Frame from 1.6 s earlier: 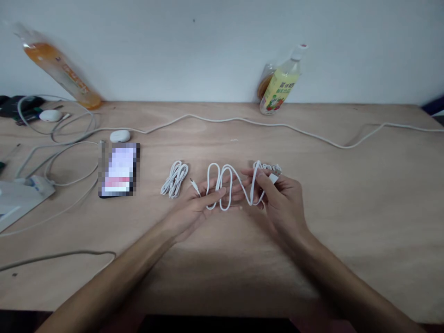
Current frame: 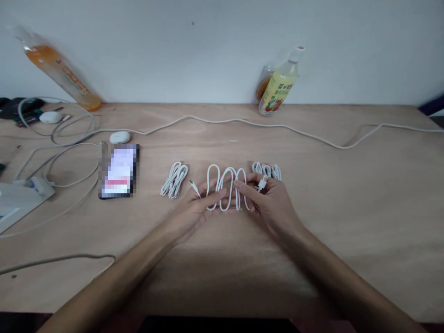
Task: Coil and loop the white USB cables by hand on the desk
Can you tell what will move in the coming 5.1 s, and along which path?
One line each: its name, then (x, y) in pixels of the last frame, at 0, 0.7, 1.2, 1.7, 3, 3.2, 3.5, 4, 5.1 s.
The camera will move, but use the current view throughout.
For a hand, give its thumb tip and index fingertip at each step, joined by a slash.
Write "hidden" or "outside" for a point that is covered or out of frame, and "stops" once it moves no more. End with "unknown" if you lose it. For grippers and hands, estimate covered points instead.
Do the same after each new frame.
white USB cable: (230, 188) (229, 188) (223, 183) (222, 183) (225, 206) (232, 221) (231, 204) (231, 196) (222, 192)
left hand: (232, 190)/(236, 176) (243, 201)/(240, 178) (238, 193)/(233, 165) (238, 196)/(233, 167) (237, 230)/(248, 206) unknown
right hand: (231, 180)/(235, 186) (230, 181)/(234, 188) (238, 178)/(231, 181) (234, 178)/(229, 191) (221, 215)/(217, 191) (218, 220)/(216, 215) (224, 201)/(226, 195) (234, 193)/(231, 172) (226, 188)/(231, 193)

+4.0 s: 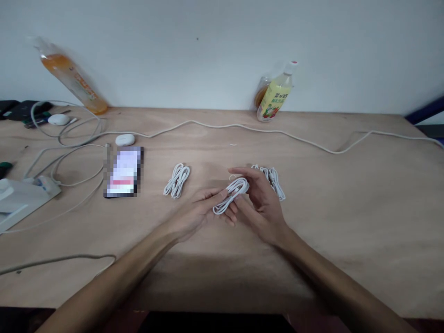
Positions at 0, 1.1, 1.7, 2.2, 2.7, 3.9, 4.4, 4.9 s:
white USB cable: (231, 195) (223, 192) (221, 191) (226, 188) (227, 185) (229, 190) (233, 188) (233, 190)
left hand: (236, 191)/(240, 205) (228, 184)/(226, 184) (221, 181)/(222, 179) (226, 181)/(218, 184) (228, 182)/(224, 178) (233, 189)/(227, 180) (234, 192)/(234, 173) (220, 185)/(223, 190)
right hand: (234, 193)/(231, 173) (226, 188)/(231, 193) (231, 185)/(223, 198) (236, 179)/(225, 185) (238, 179)/(228, 189) (234, 181)/(223, 184) (237, 180)/(226, 182) (236, 183)/(225, 187)

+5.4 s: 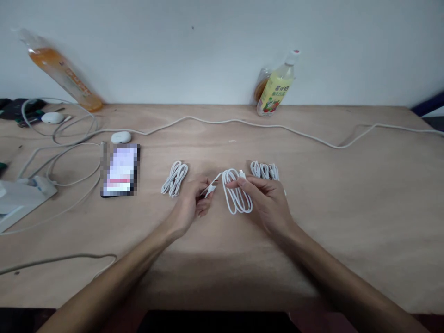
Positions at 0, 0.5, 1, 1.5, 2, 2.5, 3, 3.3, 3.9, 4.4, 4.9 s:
left hand: (212, 185)/(211, 197) (222, 175)/(218, 188) (229, 185)/(226, 190) (231, 187)/(228, 187) (234, 194)/(229, 192) (231, 187)/(227, 193) (231, 187)/(228, 194) (231, 188)/(229, 193) (233, 191)/(230, 196) stops
right hand: (234, 181)/(225, 189) (235, 181)/(224, 188) (234, 180)/(226, 190) (236, 181)/(226, 194) (237, 177)/(232, 199) (236, 179)/(234, 200) (234, 181)/(232, 204) (233, 182)/(231, 205) (231, 185)/(236, 209) stops

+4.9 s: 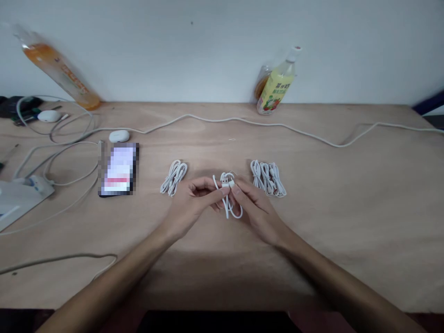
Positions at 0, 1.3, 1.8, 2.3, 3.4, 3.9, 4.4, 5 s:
white USB cable: (228, 194) (227, 194) (226, 193) (226, 192) (230, 188) stops
left hand: (232, 192)/(229, 196) (232, 190)/(227, 198) (230, 184)/(227, 193) (231, 187)/(226, 191) (222, 177)/(228, 186) (226, 181)/(231, 189) (227, 181)/(230, 180) (228, 182)/(222, 182)
right hand: (230, 186)/(235, 207) (231, 182)/(233, 206) (232, 180)/(234, 205) (236, 179)/(230, 204) (235, 178)/(230, 197) (240, 176)/(235, 197) (241, 174)/(238, 193) (230, 182)/(226, 196)

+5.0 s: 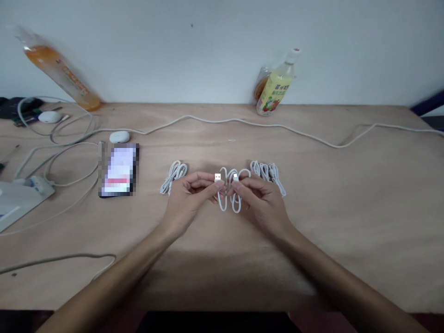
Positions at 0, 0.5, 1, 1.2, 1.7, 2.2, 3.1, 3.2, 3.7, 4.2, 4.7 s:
left hand: (228, 182)/(221, 182) (231, 186)/(222, 188) (228, 185)/(224, 186) (227, 185)/(225, 186) (229, 187)/(223, 190) (222, 177)/(221, 180) (234, 189)/(231, 180) (237, 194)/(235, 182) (222, 175)/(233, 178) (229, 182)/(233, 175) (232, 188)/(232, 177)
right hand: (230, 182)/(226, 196) (228, 186)/(228, 202) (229, 187)/(226, 201) (229, 186)/(227, 201) (229, 187)/(231, 204) (232, 183)/(231, 202) (242, 174)/(254, 189) (235, 181)/(254, 188) (237, 177)/(238, 153) (240, 169)/(226, 176) (225, 186)/(222, 201)

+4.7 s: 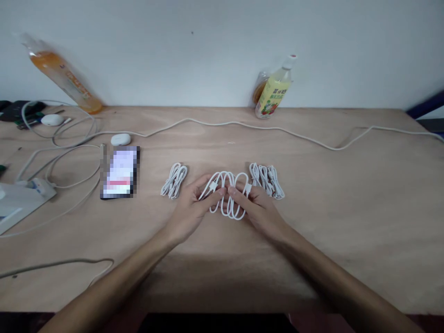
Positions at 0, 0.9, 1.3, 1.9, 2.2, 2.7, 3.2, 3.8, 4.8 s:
white USB cable: (228, 193) (236, 191) (237, 193) (237, 193) (237, 191) (236, 193) (240, 190) (234, 197) (232, 196)
left hand: (231, 190)/(231, 179) (221, 180)/(217, 197) (226, 182)/(229, 200) (228, 185)/(232, 197) (224, 183)/(225, 192) (223, 180)/(232, 194) (220, 185)/(227, 183) (213, 202)/(215, 206) (223, 179)/(232, 184)
right hand: (225, 188)/(222, 202) (228, 184)/(228, 195) (228, 184)/(229, 196) (229, 184)/(226, 197) (230, 182)/(227, 192) (225, 191)/(225, 190) (227, 188)/(229, 188) (219, 201)/(222, 203) (221, 191)/(224, 203)

